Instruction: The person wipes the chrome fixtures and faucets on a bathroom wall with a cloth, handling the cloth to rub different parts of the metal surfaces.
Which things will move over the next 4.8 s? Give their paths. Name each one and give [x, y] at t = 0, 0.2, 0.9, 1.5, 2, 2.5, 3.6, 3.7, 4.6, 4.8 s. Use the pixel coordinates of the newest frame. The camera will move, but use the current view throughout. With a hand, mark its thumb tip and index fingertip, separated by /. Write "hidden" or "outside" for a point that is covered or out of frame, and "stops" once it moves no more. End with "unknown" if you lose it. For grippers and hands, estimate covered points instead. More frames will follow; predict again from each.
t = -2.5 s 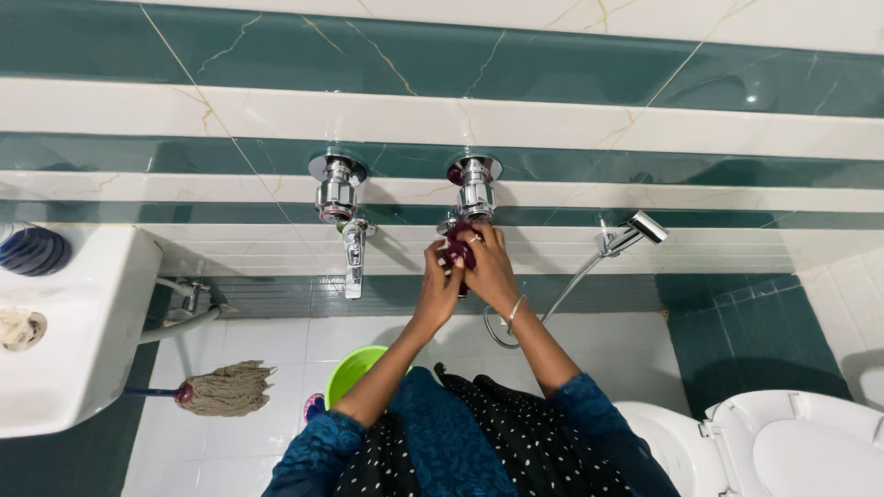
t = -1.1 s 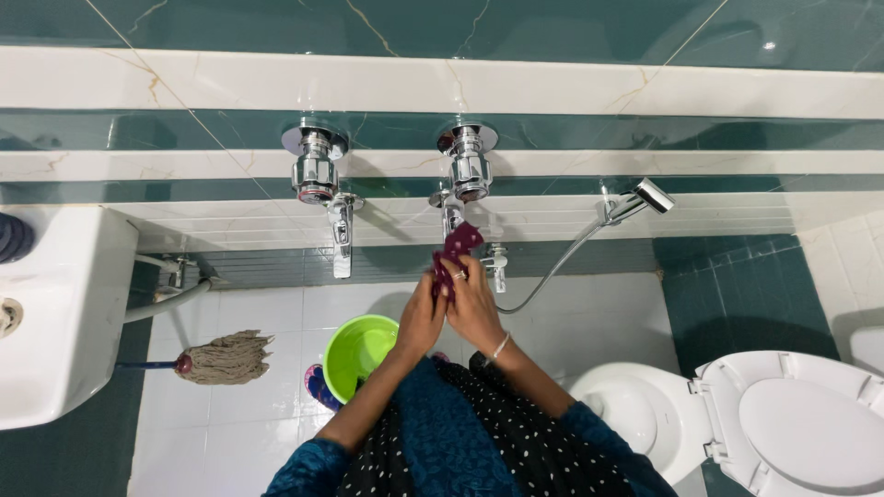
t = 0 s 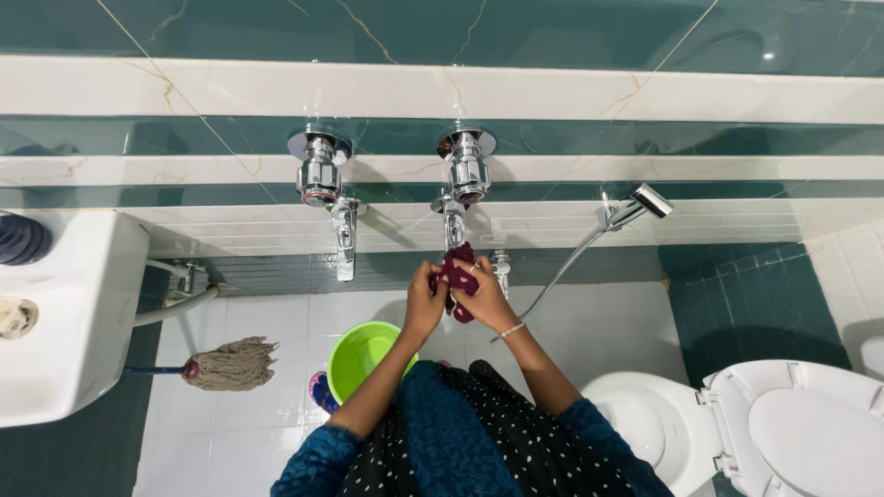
maroon patterned cloth: [459, 276] [455, 257] [466, 155] [440, 169] [398, 151] [279, 139] [302, 158] [300, 155] [288, 172] [283, 179]
left hand: [443, 276]/[438, 270] [440, 256]/[436, 242] [451, 164]/[443, 131] [425, 181]/[434, 170] [407, 187]/[375, 138] [303, 182]/[289, 148] [298, 168]/[288, 147] [293, 173]/[289, 168] [270, 192]/[263, 173] [271, 200]/[270, 186]
right hand: [454, 291]/[453, 262] [453, 266]/[455, 243] [459, 186]/[480, 135] [443, 184]/[447, 168] [414, 164]/[413, 128] [320, 159]/[316, 131] [324, 162]/[316, 132] [311, 162]/[303, 137] [283, 198]/[283, 158] [275, 199]/[264, 169]

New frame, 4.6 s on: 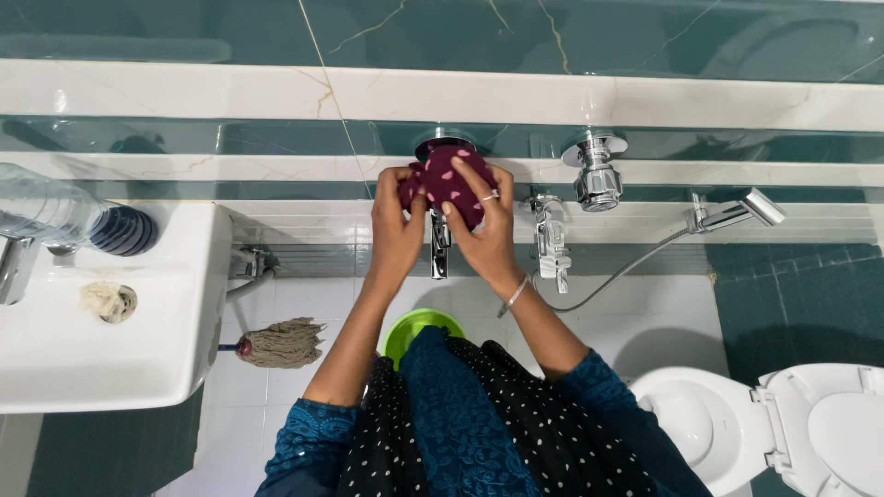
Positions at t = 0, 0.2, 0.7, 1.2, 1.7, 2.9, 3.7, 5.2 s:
maroon patterned cloth: [450, 179] [437, 185] [438, 178] [427, 189] [439, 190] [455, 161] [477, 204] [474, 178]
left hand: [422, 198]/[419, 179] [417, 204]/[415, 190] [422, 201]/[420, 182] [414, 199]/[412, 182] [427, 205]/[420, 187] [451, 198]/[445, 181] [462, 229]/[446, 198] [441, 171]/[440, 157]
right hand: [447, 206]/[456, 166] [433, 206]/[431, 177] [429, 204]/[425, 169] [428, 221]/[410, 191] [446, 215]/[430, 189] [461, 205]/[463, 173] [473, 229]/[474, 208] [476, 203]/[474, 185]

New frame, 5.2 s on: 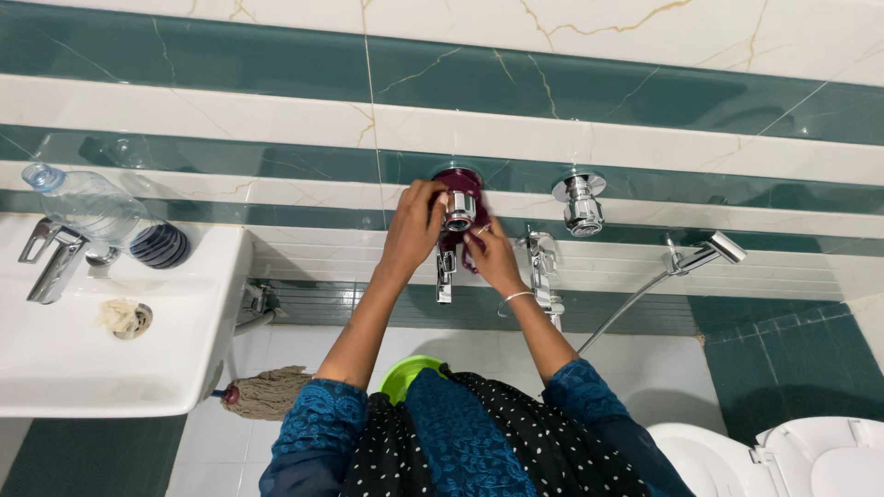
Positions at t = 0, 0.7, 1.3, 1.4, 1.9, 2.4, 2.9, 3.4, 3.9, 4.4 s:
maroon patterned cloth: [472, 210] [465, 224] [464, 223] [463, 225] [471, 214] [472, 188] [487, 198] [491, 223] [474, 236] [501, 182]
left hand: [445, 199]/[444, 187] [441, 190]/[428, 190] [428, 188]/[416, 197] [438, 189]/[425, 193] [429, 181]/[412, 187] [405, 180]/[395, 189] [430, 215]/[421, 220] [431, 194]/[420, 204] [422, 192]/[412, 198] [461, 197]/[451, 208]
right hand: [473, 235]/[472, 219] [467, 235]/[464, 233] [473, 233]/[468, 229] [467, 247]/[461, 240] [470, 238]/[469, 231] [495, 202]/[497, 195] [517, 203]/[517, 197] [494, 235]/[489, 233] [471, 261]/[467, 258] [500, 202]/[491, 205]

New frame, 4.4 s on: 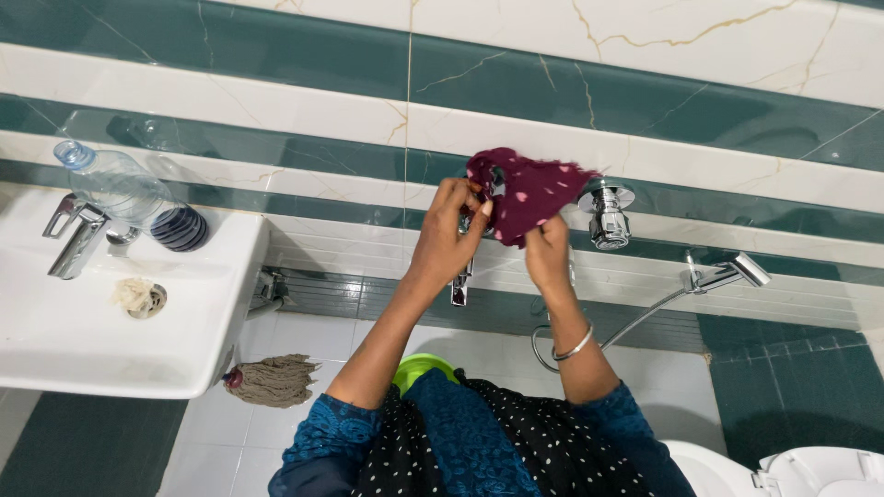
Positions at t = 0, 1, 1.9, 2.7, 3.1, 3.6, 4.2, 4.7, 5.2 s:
maroon patterned cloth: [526, 191] [489, 203] [483, 200] [475, 178] [471, 189] [479, 252] [456, 262] [460, 270] [463, 272]
left hand: [488, 203]/[475, 212] [476, 221]/[459, 186] [470, 230]/[466, 205] [458, 206]/[453, 185] [460, 209]/[452, 183] [470, 287]/[465, 269] [457, 273]/[445, 257] [455, 270]/[446, 260] [457, 268]/[451, 261]
right hand: [522, 209]/[513, 212] [459, 251]/[474, 221] [479, 256]/[497, 219] [478, 210]/[471, 179] [469, 216]/[468, 192] [475, 289]/[480, 274] [465, 271]/[461, 249] [470, 280]/[458, 258] [471, 270]/[461, 253]

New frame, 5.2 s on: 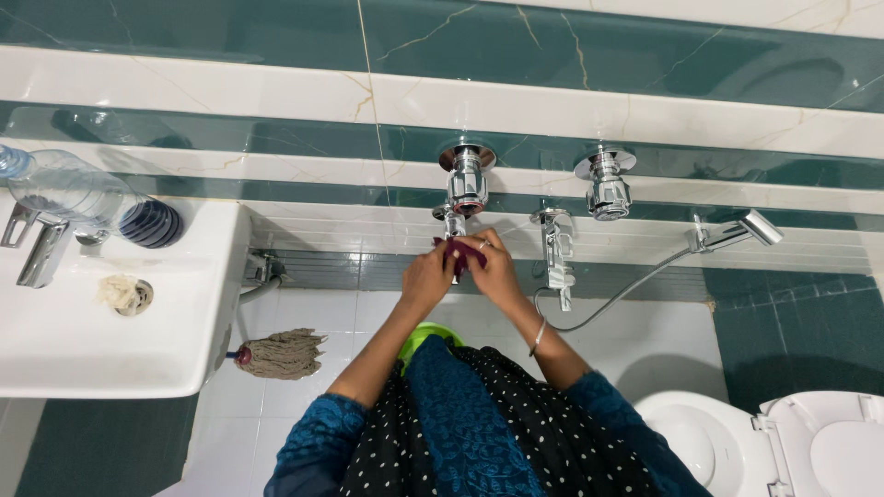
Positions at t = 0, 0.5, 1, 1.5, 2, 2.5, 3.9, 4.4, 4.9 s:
maroon patterned cloth: [461, 255] [469, 281] [457, 281] [455, 273] [457, 268] [454, 294] [455, 177] [458, 177] [469, 176]
left hand: [455, 251]/[448, 244] [459, 278]/[452, 273] [455, 294]/[448, 276] [445, 276]/[438, 264] [448, 272]/[440, 258] [449, 285]/[447, 272] unknown
right hand: [469, 253]/[458, 236] [476, 285]/[462, 265] [462, 295]/[473, 279] [463, 281]/[470, 265] [464, 274]/[472, 258] [451, 313]/[465, 280] [451, 206]/[456, 171] [468, 195]/[473, 167] [484, 193]/[490, 164]

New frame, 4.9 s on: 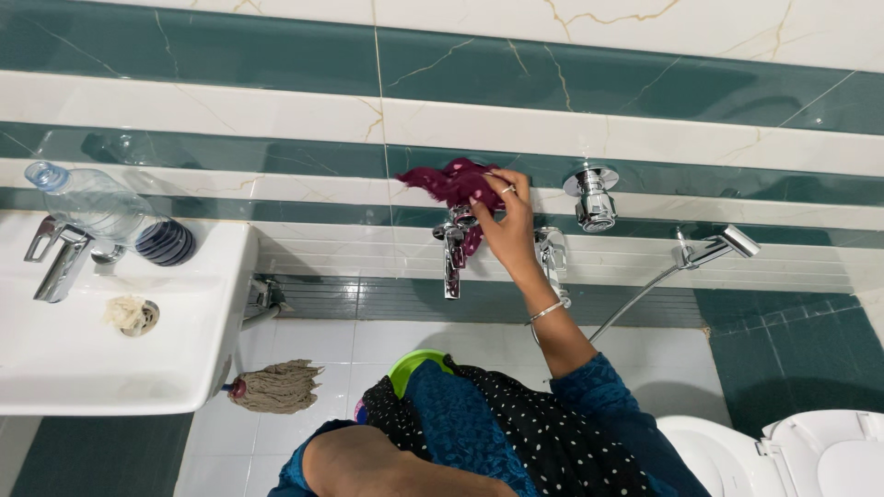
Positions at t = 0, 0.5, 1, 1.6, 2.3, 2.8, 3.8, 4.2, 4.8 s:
maroon patterned cloth: [456, 188] [472, 213] [469, 179] [481, 214] [457, 298] [459, 288] [504, 211] [515, 215] [506, 212]
right hand: [471, 203]/[474, 176] [490, 220]/[493, 194] [487, 202]/[482, 170] [478, 235]/[473, 219] [464, 303]/[448, 293] [469, 294]/[452, 284] [499, 234]/[503, 206] [512, 249]/[518, 220] [500, 236]/[504, 210]

